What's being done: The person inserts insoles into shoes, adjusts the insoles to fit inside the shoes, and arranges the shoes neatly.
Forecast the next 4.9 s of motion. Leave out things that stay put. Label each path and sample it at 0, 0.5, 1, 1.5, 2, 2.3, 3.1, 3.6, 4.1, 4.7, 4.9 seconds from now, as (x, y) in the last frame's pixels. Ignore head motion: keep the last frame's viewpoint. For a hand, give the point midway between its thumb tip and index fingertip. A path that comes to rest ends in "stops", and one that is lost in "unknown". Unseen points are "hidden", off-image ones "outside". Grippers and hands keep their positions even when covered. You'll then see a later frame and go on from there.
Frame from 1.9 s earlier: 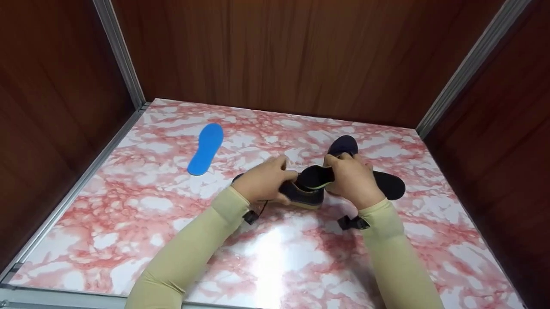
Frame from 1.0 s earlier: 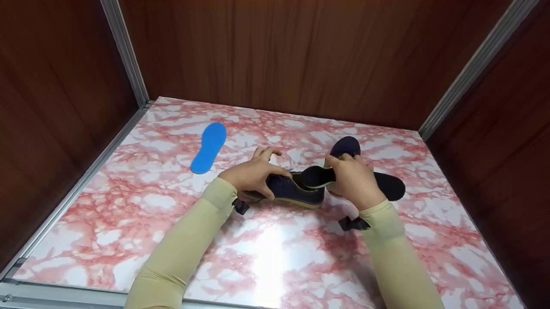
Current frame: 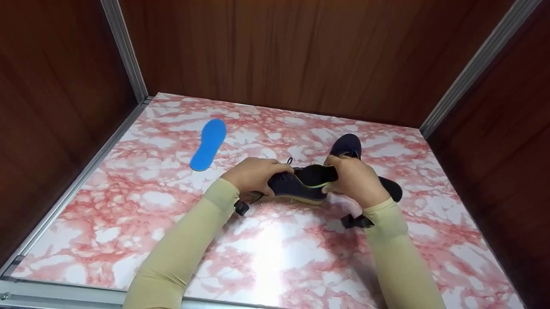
black insole with green edge: (350, 180) (349, 178) (348, 179) (348, 178) (344, 177) (341, 178) (341, 177) (339, 176) (335, 177) stops

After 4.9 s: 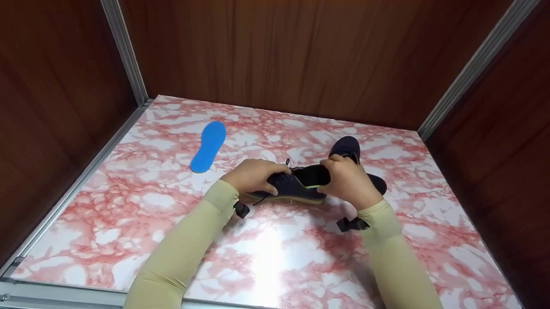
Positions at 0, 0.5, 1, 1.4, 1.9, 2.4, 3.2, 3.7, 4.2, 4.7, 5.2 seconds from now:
black insole with green edge: (332, 177) (332, 176) (332, 177) (330, 176) (326, 177) (325, 177) (325, 177) (323, 176) (321, 176) (313, 176) (315, 177)
right hand: (325, 174) (327, 172) (326, 175) (323, 175) (321, 175) (321, 175) (322, 175) (321, 174) (319, 174) (310, 175) (312, 177)

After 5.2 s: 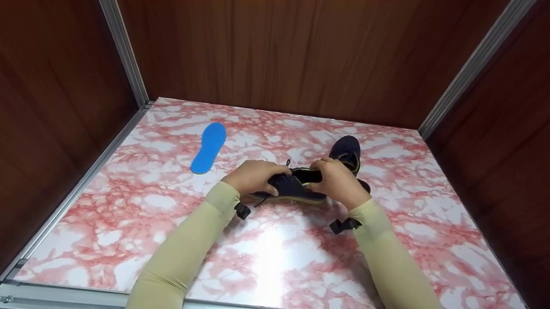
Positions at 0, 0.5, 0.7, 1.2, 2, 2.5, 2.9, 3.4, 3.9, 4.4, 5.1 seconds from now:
right hand: (312, 177) (317, 176) (320, 177) (318, 176) (321, 180) (325, 179) (324, 179) (325, 180) (329, 180) (328, 180) (322, 180)

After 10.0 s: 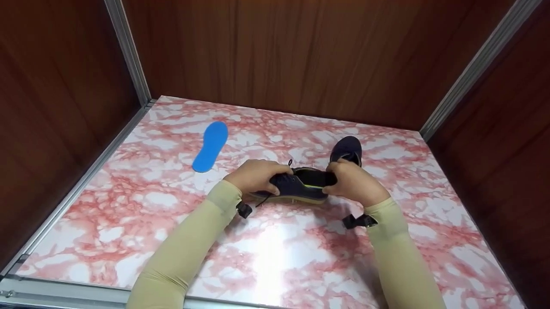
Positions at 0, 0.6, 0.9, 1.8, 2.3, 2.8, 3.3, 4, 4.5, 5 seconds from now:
right hand: (329, 181) (327, 180) (328, 181) (331, 182) (328, 179) (325, 178) (322, 179) (320, 175) (319, 175) (327, 177)

